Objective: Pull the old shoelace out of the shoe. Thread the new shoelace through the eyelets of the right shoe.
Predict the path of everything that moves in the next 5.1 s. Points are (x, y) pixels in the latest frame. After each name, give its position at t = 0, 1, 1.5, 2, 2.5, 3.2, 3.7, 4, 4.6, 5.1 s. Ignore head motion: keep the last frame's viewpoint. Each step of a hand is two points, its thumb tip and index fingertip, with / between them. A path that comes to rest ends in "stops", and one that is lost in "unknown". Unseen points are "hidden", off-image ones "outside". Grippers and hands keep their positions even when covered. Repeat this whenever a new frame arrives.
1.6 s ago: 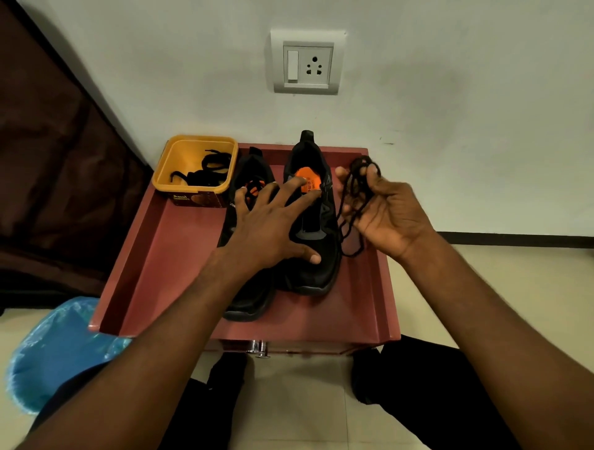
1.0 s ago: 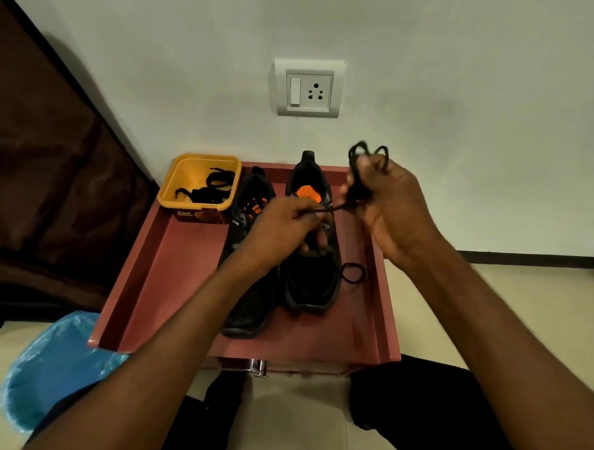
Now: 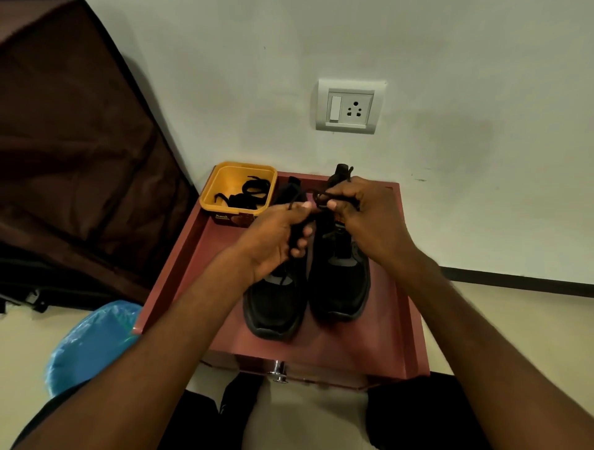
black shoelace: (318, 201) (237, 222) (95, 302) (107, 339) (135, 358) (135, 358) (135, 358) hidden hidden hidden
black shoelace: (292, 195) (292, 195) (292, 195) (292, 195) (292, 195) (279, 221) (293, 231) (287, 230) (280, 229) (290, 241)
left hand: (307, 201)/(323, 212) (210, 210)/(214, 206) (29, 313)/(41, 319) (61, 358)/(60, 338) (26, 293)/(37, 295) (261, 231)/(264, 203) (285, 227)/(286, 214) (270, 209)/(273, 203) (194, 160)/(205, 178) (261, 226)/(266, 201)
right hand: (333, 202)/(322, 196) (225, 253)/(220, 223) (53, 318)/(60, 320) (81, 344)/(82, 330) (64, 299)/(53, 300) (299, 222)/(289, 209) (310, 237)/(303, 204) (310, 226)/(308, 199) (296, 187)/(298, 175) (356, 212)/(347, 219)

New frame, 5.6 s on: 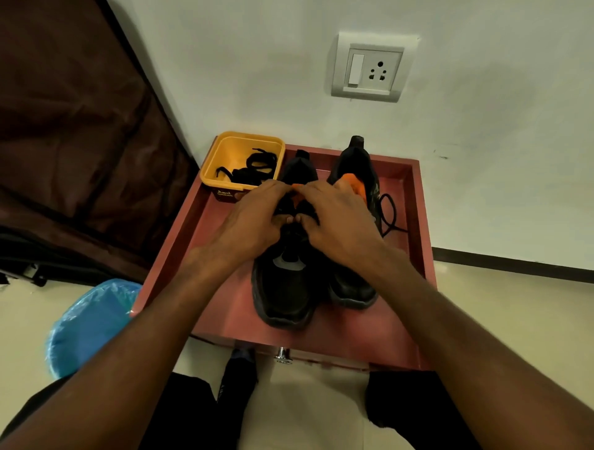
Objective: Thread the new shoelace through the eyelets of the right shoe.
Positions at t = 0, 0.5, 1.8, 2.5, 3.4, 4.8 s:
black shoelace: (293, 230) (294, 227) (284, 208) (292, 212) (290, 213) (299, 221)
left hand: (290, 216)/(295, 188) (286, 215)/(282, 199) (289, 235)/(275, 163) (295, 240)/(274, 165) (295, 240)/(278, 170) (294, 215)/(297, 214)
right hand: (301, 214)/(296, 186) (322, 213)/(304, 205) (289, 194)/(290, 181) (298, 167)/(301, 167) (292, 196)/(288, 184) (291, 258)/(303, 192)

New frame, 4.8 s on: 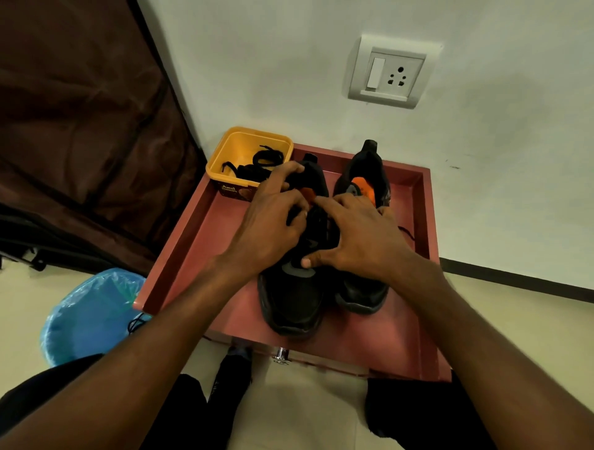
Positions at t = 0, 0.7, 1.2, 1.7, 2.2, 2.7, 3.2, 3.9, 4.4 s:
black shoelace: (309, 223) (300, 216) (301, 212) (299, 219) (301, 221) (297, 220) (277, 219) (298, 228) (298, 223)
left hand: (304, 217)/(307, 215) (292, 188)/(295, 190) (293, 183)/(301, 186) (290, 196)/(293, 200) (300, 219)/(288, 211) (294, 211)/(284, 202) (263, 195)/(254, 200) (302, 252)/(296, 205) (299, 251)/(292, 207)
right hand: (299, 259)/(314, 193) (293, 250)/(314, 194) (289, 245)/(313, 196) (290, 244)/(313, 194) (289, 243)/(313, 194) (289, 244)/(314, 195) (289, 244)/(314, 196) (301, 217)/(296, 210) (299, 212)/(299, 212)

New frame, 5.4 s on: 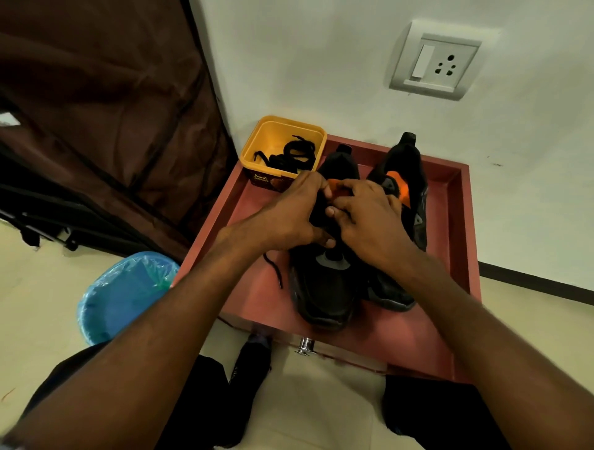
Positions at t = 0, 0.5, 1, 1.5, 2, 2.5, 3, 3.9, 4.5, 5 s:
black shoelace: (329, 217) (344, 193) (343, 207) (354, 187) (333, 212) (341, 209) (362, 199) (343, 227) (340, 223) (337, 191)
left hand: (334, 245)/(328, 199) (335, 242)/(326, 196) (334, 241)/(328, 197) (335, 243)/(328, 199) (335, 242)/(331, 194) (334, 242)/(336, 202) (341, 221)/(337, 205) (342, 210)/(337, 210) (350, 213)/(342, 204) (322, 159)/(332, 161)
right hand: (329, 210)/(324, 209) (369, 156)/(353, 163) (348, 193)/(343, 181) (387, 174)/(382, 166) (335, 205)/(337, 187) (348, 194)/(341, 199) (394, 162)/(373, 182) (329, 259)/(351, 190) (330, 259)/(350, 187) (332, 258)/(354, 183)

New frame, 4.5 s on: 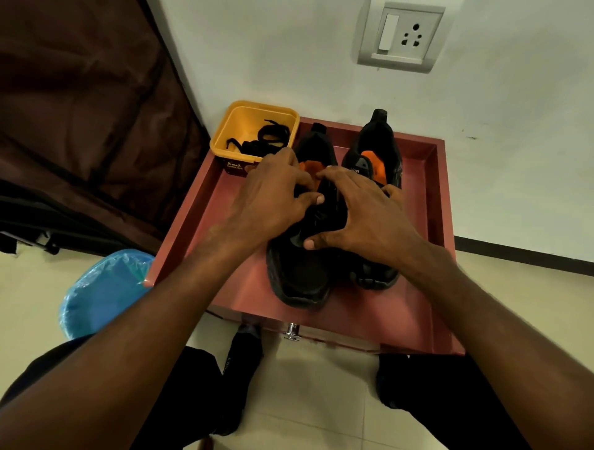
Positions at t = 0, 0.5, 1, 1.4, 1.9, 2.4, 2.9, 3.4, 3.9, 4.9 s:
black shoelace: (314, 206) (305, 172) (313, 202) (310, 195) (300, 189) (305, 200) (294, 199) (307, 201) stops
left hand: (323, 194)/(315, 187) (288, 140)/(297, 141) (308, 192)/(308, 188) (315, 175)/(313, 169) (285, 126)/(290, 134) (302, 176)/(305, 180) (265, 191)/(278, 169) (298, 238)/(305, 183) (295, 238)/(306, 158) (315, 240)/(308, 155)
right hand: (303, 242)/(320, 168) (305, 241)/(324, 164) (303, 242)/(321, 166) (305, 243)/(321, 168) (306, 243)/(323, 166) (307, 242)/(327, 172) (315, 193)/(314, 179) (323, 195)/(321, 192) (317, 192)/(310, 192) (314, 192)/(312, 192)

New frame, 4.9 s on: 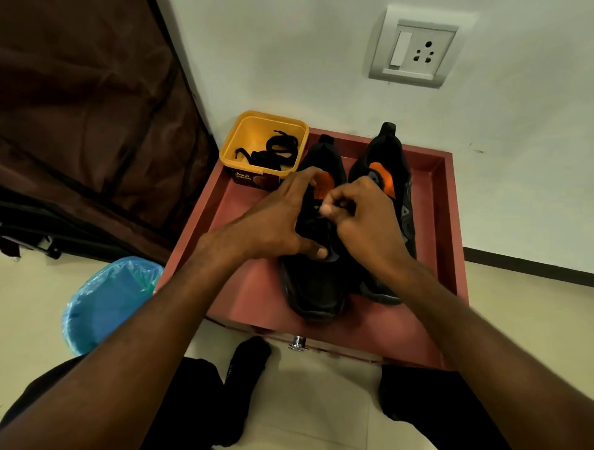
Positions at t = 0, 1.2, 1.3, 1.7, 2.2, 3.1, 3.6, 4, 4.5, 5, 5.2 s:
black shoelace: (322, 215) (349, 180) (366, 175) (324, 212) (336, 189) (330, 218) (321, 216) (324, 222) (318, 221) (322, 218) (319, 209)
left hand: (326, 253)/(319, 168) (325, 254)/(320, 169) (325, 254)/(319, 169) (325, 253)/(322, 172) (325, 254)/(319, 171) (323, 217)/(325, 211) (324, 202)/(315, 214) (319, 210)/(323, 215) (314, 207)/(315, 212) (324, 220)/(320, 207) (319, 194)/(320, 195)
right hand: (325, 205)/(324, 206) (365, 162)/(355, 172) (391, 149)/(385, 156) (326, 222)/(328, 189) (362, 164)/(352, 169) (339, 211)/(342, 212) (320, 259)/(330, 188) (314, 261)/(326, 187) (313, 258)/(326, 185) stops

